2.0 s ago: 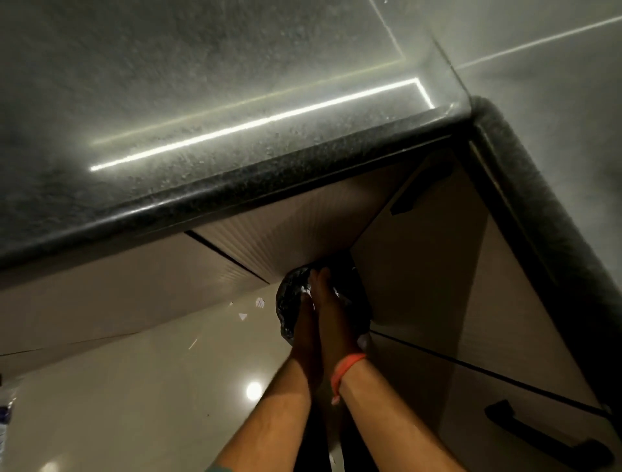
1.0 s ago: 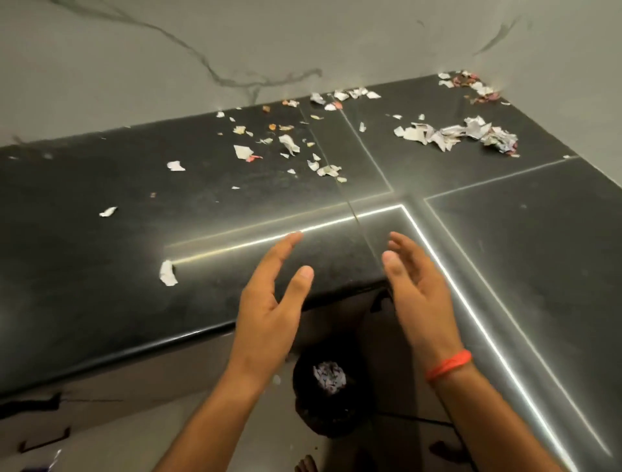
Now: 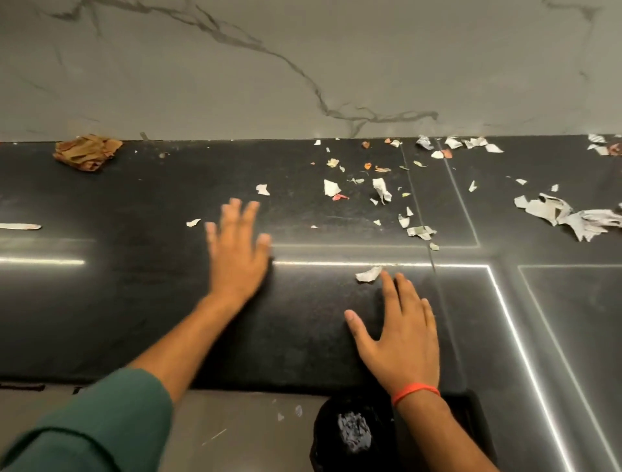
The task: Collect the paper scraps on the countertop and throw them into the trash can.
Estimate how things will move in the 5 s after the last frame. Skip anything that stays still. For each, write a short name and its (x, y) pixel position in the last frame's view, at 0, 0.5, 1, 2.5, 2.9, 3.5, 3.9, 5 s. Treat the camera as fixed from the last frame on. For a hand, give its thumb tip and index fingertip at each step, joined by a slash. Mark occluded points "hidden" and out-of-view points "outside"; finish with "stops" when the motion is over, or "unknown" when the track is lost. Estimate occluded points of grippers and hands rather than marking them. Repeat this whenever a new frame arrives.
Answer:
small torn paper scraps: (382, 190) (382, 190) (382, 190) (382, 190) (392, 208) (392, 211) (391, 212) (383, 236)
left hand: (262, 237)/(250, 205) (300, 234)/(290, 208) (285, 189)/(276, 171) (345, 154)/(340, 145) (376, 158)/(382, 144) (391, 164)/(391, 150) (411, 178)/(426, 166) (449, 167)/(457, 157)
right hand: (352, 312)/(387, 274) (347, 313)/(380, 277) (341, 299)/(386, 257) (362, 251)/(406, 231) (361, 249)/(408, 230) (359, 249)/(408, 232) (359, 250)/(407, 234) (359, 248)/(404, 228)

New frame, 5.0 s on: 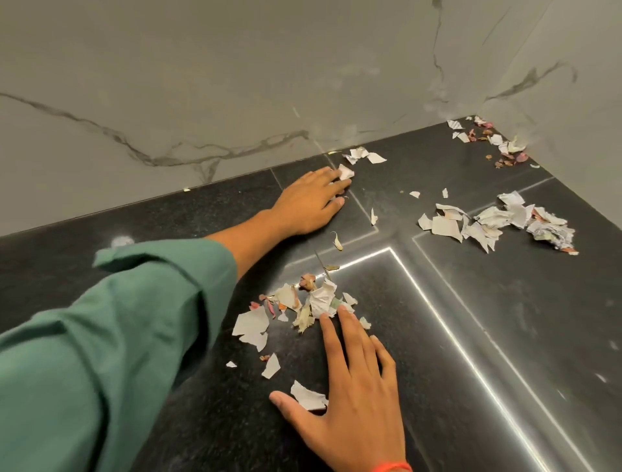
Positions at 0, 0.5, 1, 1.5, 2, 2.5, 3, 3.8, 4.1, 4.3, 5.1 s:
small torn paper scraps: (294, 307) (301, 299) (301, 297) (301, 302) (303, 313) (302, 318) (336, 320) (401, 331) (404, 330) (408, 329) (473, 329)
left hand: (342, 198)/(345, 179) (329, 213)/(340, 193) (370, 188)/(373, 172) (381, 197)/(387, 175) (307, 280)/(329, 268) (281, 351)/(252, 302) (260, 377)/(230, 327) (350, 306)/(350, 274) (380, 466)/(330, 373) (417, 371)/(378, 301) (488, 360)/(493, 293)
right hand: (272, 393)/(320, 316) (270, 393)/(318, 316) (272, 396)/(318, 325) (274, 391)/(319, 317) (274, 395)/(318, 318) (292, 384)/(328, 319) (477, 377)/(494, 327) (472, 375)/(494, 325) (469, 376)/(492, 326) (472, 377)/(495, 324) (475, 378)/(521, 319)

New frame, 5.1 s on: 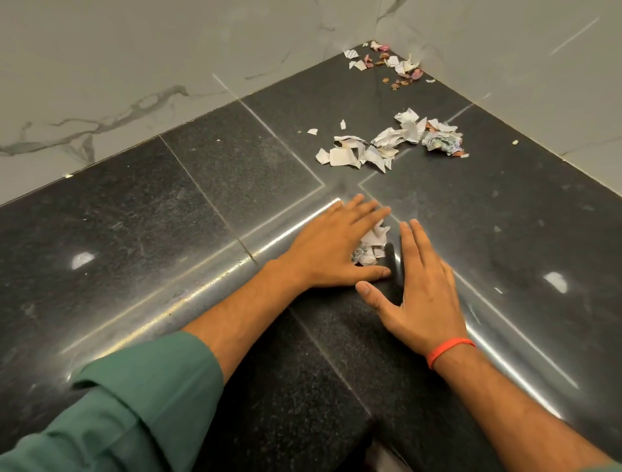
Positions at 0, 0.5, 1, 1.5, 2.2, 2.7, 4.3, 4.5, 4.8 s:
small torn paper scraps: (369, 243) (361, 253) (339, 254) (350, 240) (433, 262) (487, 328) hidden hidden hidden
left hand: (385, 267)/(385, 207) (310, 209)/(322, 194) (316, 205)/(315, 178) (274, 207)/(281, 181) (411, 288)/(388, 213) (423, 307)/(423, 254) unknown
right hand: (360, 282)/(403, 222) (348, 301)/(403, 222) (315, 271)/(329, 215) (345, 241)/(345, 235) (439, 227)/(430, 220) (500, 291)/(491, 281) unknown

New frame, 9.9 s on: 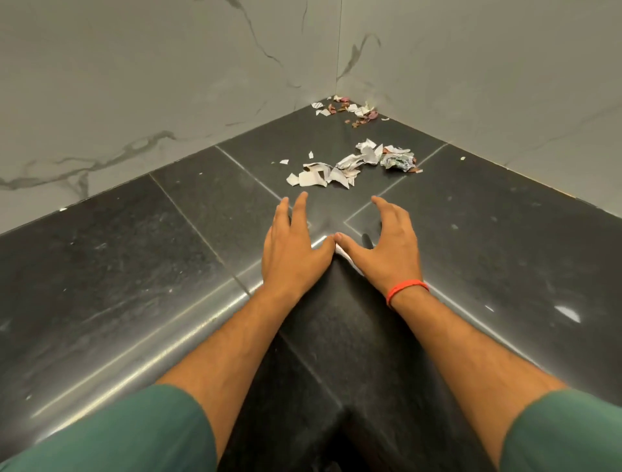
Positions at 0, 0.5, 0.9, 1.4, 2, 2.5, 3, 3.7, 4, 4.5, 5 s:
pile of large crumpled paper scraps: (354, 165) (361, 167) (374, 162) (366, 184) (366, 184) (366, 184) (366, 184) (366, 184) (367, 186) (364, 191) (364, 193)
pink, brown and white scraps: (348, 110) (348, 110) (348, 110) (348, 110) (348, 110) (361, 107) (364, 122) (375, 139) (391, 154) (406, 172) (409, 177)
left hand: (333, 235)/(301, 192) (315, 162)/(287, 135) (349, 199)/(358, 172) (334, 169)/(326, 160) (331, 128)/(321, 110) (356, 123)/(357, 114) (354, 106)/(343, 99) (382, 121)/(384, 117) (385, 121)/(395, 115) (411, 143)/(425, 144) (405, 154)/(418, 164)
right hand: (337, 235)/(372, 196) (334, 188)/(375, 160) (352, 158)/(385, 147) (381, 152)/(386, 152) (418, 169)/(438, 165) (421, 169)/(439, 166) (421, 167)/(438, 165) (421, 162)/(438, 164) (422, 161)/(440, 160) (425, 156)/(447, 150) (427, 154)/(452, 150)

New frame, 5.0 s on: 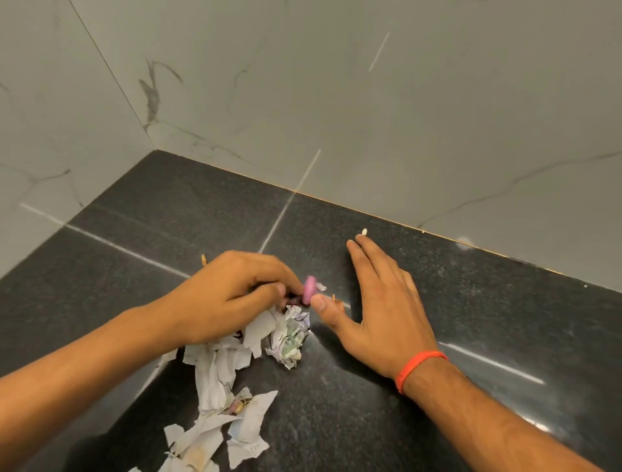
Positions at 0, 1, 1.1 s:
pile of large crumpled paper scraps: (238, 365) (227, 384) (224, 386)
pink, brown and white scraps: (301, 292) (243, 297) (244, 298)
left hand: (281, 286)/(306, 290) (199, 238)/(204, 209) (222, 254)/(224, 224)
right hand: (315, 296)/(348, 239) (330, 287)/(357, 281) (330, 288)/(357, 280)

